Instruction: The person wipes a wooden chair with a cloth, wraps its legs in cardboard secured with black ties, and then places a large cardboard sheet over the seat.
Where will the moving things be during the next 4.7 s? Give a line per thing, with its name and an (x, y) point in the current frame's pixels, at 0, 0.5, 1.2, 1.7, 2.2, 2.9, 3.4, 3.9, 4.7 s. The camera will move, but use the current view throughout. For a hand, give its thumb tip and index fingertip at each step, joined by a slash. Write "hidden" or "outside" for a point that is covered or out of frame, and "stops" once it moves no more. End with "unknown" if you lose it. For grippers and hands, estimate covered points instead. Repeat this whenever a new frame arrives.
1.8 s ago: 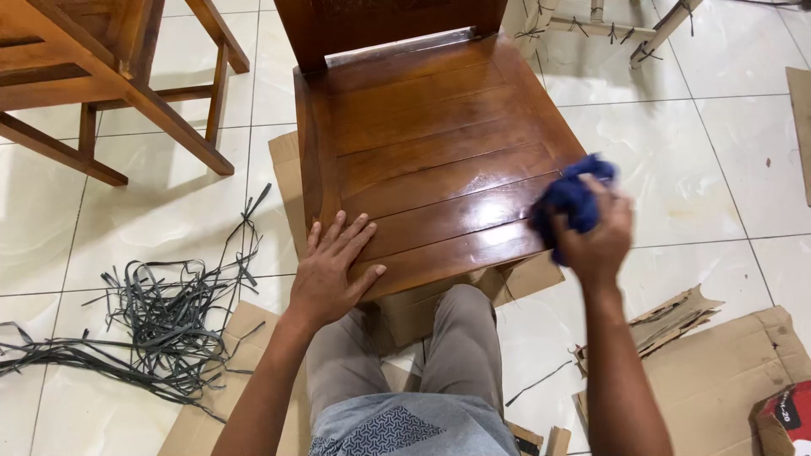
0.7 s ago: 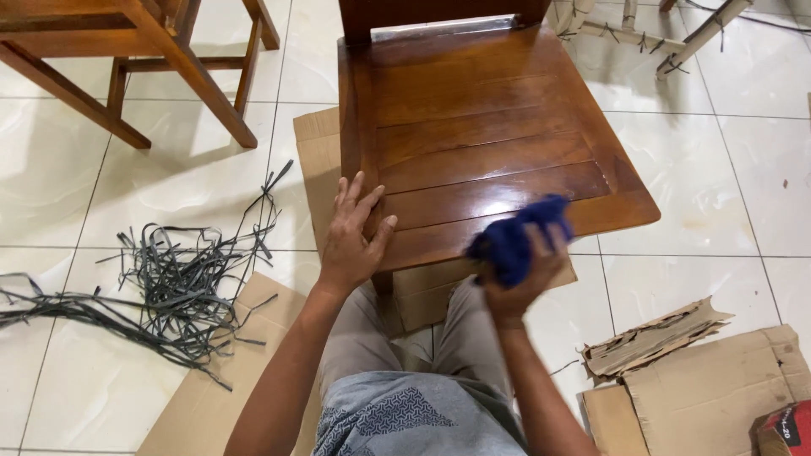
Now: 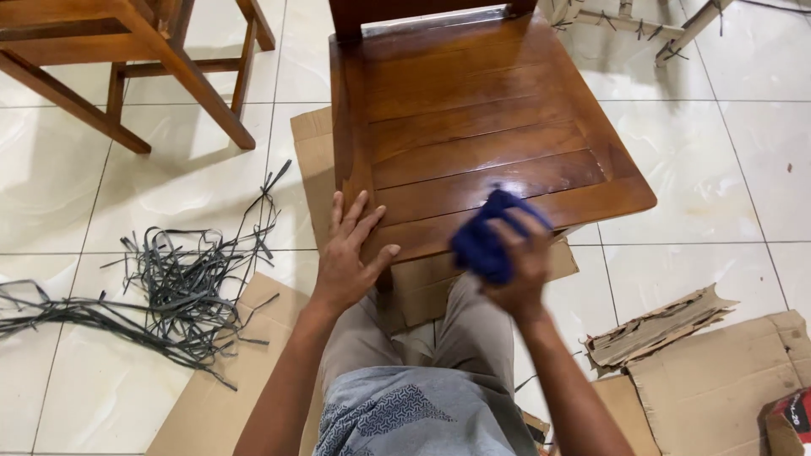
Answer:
blue cloth: (494, 237) (631, 233) (535, 338) (538, 328) stops
left hand: (400, 249)/(385, 208) (406, 264)/(384, 209) (397, 257)/(382, 226) (353, 238)/(347, 213) (352, 239)/(351, 216) (354, 236)/(361, 217) (370, 234)/(378, 217) (379, 239)/(389, 219) (375, 245)/(383, 219)
right hand: (469, 269)/(486, 222) (617, 221)/(640, 222) (531, 326)/(554, 326) (538, 293)/(557, 289) (520, 188)/(524, 193) (525, 182)/(527, 191) (537, 160)/(539, 171) (545, 158)/(544, 169) (544, 180)/(539, 189)

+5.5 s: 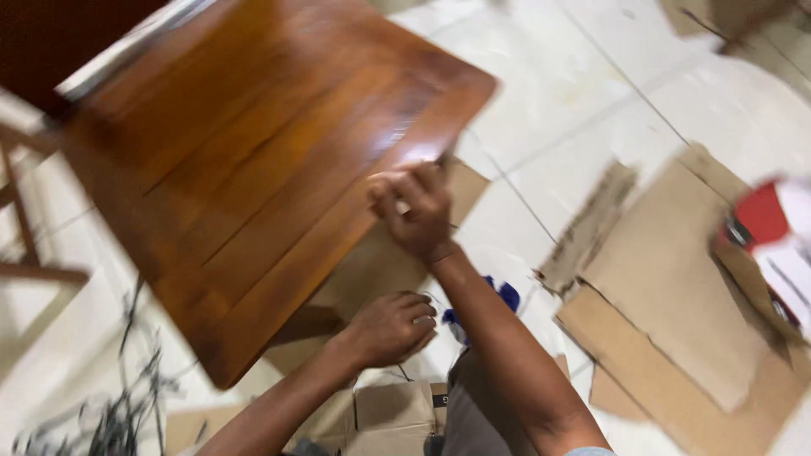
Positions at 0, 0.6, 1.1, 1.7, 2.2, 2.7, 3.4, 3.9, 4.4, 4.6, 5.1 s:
folded cardboard sleeve: hidden hidden hidden hidden (560, 171) (565, 182) (567, 195) (552, 198) (527, 207) (518, 212) (535, 217)
bundle of torn cardboard strips: (588, 225) (588, 225) (588, 225) (588, 225) (571, 165) (570, 178) (563, 191) (544, 191) (520, 196) (508, 198) (494, 201)
left hand: (434, 329)/(427, 323) (430, 295)/(430, 291) (439, 283)/(442, 278) (496, 260)/(503, 251) (524, 220)/(527, 217) (529, 211)/(529, 210) (538, 219)/(537, 203) (514, 231)/(509, 225) (481, 248)/(473, 246) (467, 258)/(467, 252) (459, 280)/(461, 263)
right hand: (375, 184)/(378, 182) (499, 276)/(504, 264) (488, 373)/(503, 357) (514, 372)/(527, 362) (541, 390)/(552, 381) (548, 382)/(556, 374) (526, 377)/(527, 366) (532, 338)/(529, 330) (498, 251)/(500, 247) (475, 226)/(503, 238) (492, 231)/(534, 243)

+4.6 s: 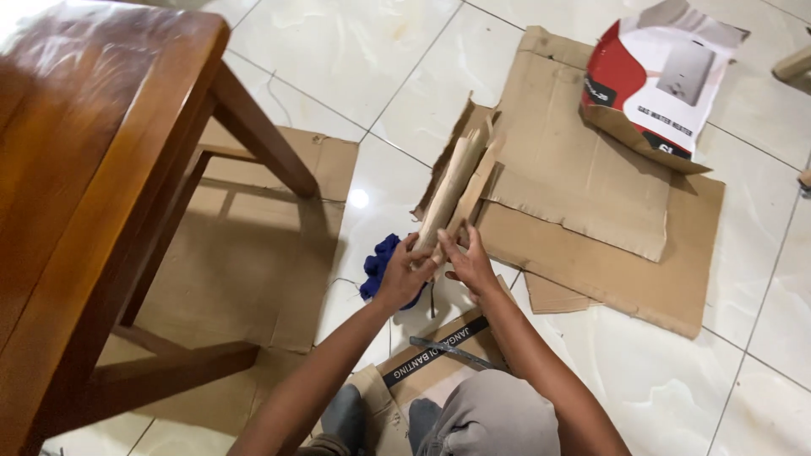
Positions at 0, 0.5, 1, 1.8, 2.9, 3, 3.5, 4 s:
folded cardboard sleeve: (470, 193) (484, 191) (308, 217) outside outside outside outside (90, 446)
left hand: (439, 260)/(436, 252) (440, 284)/(434, 264) (346, 247)/(343, 227) (165, 410)/(158, 390) (182, 368)/(135, 323) (181, 370)/(138, 325) (162, 382)/(130, 344) (175, 383)/(140, 340)
right hand: (436, 226)/(465, 223) (455, 226)/(498, 218) (351, 304)/(373, 244) (184, 392)/(179, 342) (173, 386)/(210, 334) (175, 387)/(210, 339) (190, 344)/(193, 346) (214, 377)/(239, 326)

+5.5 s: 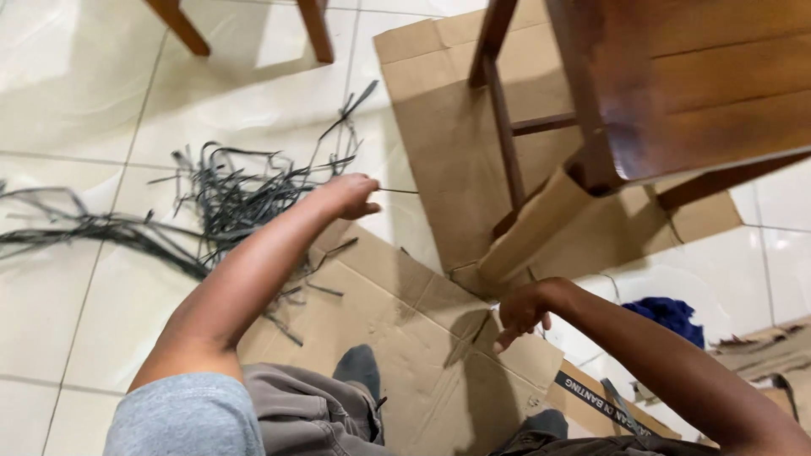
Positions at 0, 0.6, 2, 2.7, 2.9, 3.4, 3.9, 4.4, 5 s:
black plastic tie: hidden hidden hidden hidden hidden hidden (330, 222) (381, 189) (448, 200)
left hand: (377, 208)/(375, 191) (330, 241)/(335, 232) (281, 207)/(274, 199) (262, 217)/(263, 215) (256, 214)/(257, 213) (268, 197)/(268, 194) (345, 182)/(338, 179) (398, 160)/(408, 157) (436, 194)/(448, 183)
right hand: (498, 350)/(522, 335) (451, 301)/(456, 279) (457, 280)/(455, 265) (462, 280)/(467, 269) (466, 281)/(468, 269) (469, 284)/(468, 269) (474, 286)/(471, 273) (456, 263)/(455, 262) (456, 198)/(454, 193)

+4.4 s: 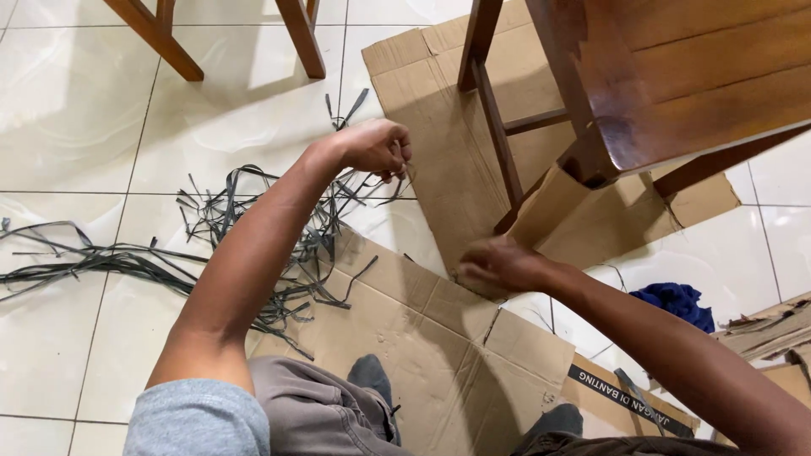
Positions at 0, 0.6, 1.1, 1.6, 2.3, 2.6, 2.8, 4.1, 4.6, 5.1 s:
black plastic tie: (380, 198) (448, 204) (446, 196) (434, 204) (408, 195) (442, 157) (468, 169) (395, 254) stops
left hand: (395, 168)/(404, 164) (436, 199)/(447, 187) (401, 165)/(396, 165) (363, 154)/(359, 151) (266, 145)/(262, 144) (330, 164)/(331, 137) (429, 183)/(446, 152) (418, 152)/(423, 155) (450, 195)/(450, 199) (463, 218)/(464, 218)
right hand: (461, 266)/(460, 266) (456, 201)/(454, 196) (466, 208)/(463, 216) (463, 230)/(463, 232) (468, 217)/(470, 221) (467, 208)/(468, 212) (460, 198)/(462, 200) (454, 217)/(455, 218) (460, 190)/(468, 184) (517, 262)/(516, 256)

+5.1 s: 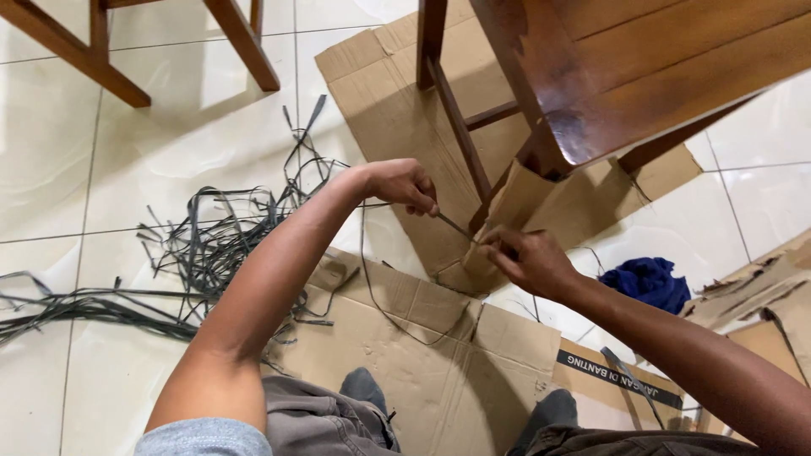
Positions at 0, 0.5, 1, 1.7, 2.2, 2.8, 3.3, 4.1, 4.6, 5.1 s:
folded cardboard sleeve: (509, 213) (509, 213) (507, 216) (504, 205) (512, 193) (502, 191) (500, 195) (507, 190) (502, 191) (497, 194)
black plastic tie: (365, 260) (370, 271) (367, 285) (367, 287) (370, 297) (362, 288) (361, 276) (365, 286) (361, 282) (358, 272)
left hand: (431, 215)/(432, 215) (508, 256)/(495, 257) (493, 210)/(473, 188) (497, 193)/(480, 170) (506, 208)/(488, 134) (516, 202)/(496, 160) (505, 200)/(496, 174) (515, 204)/(508, 148) (513, 205)/(502, 125) (467, 183)/(487, 125)
right hand: (489, 252)/(488, 247) (507, 264)/(501, 253) (575, 204)/(562, 204) (552, 196)/(537, 179) (542, 199)/(532, 179) (554, 190)/(546, 189) (550, 176)/(543, 171) (506, 195)/(526, 173) (500, 193)/(523, 178) (494, 188)/(514, 178)

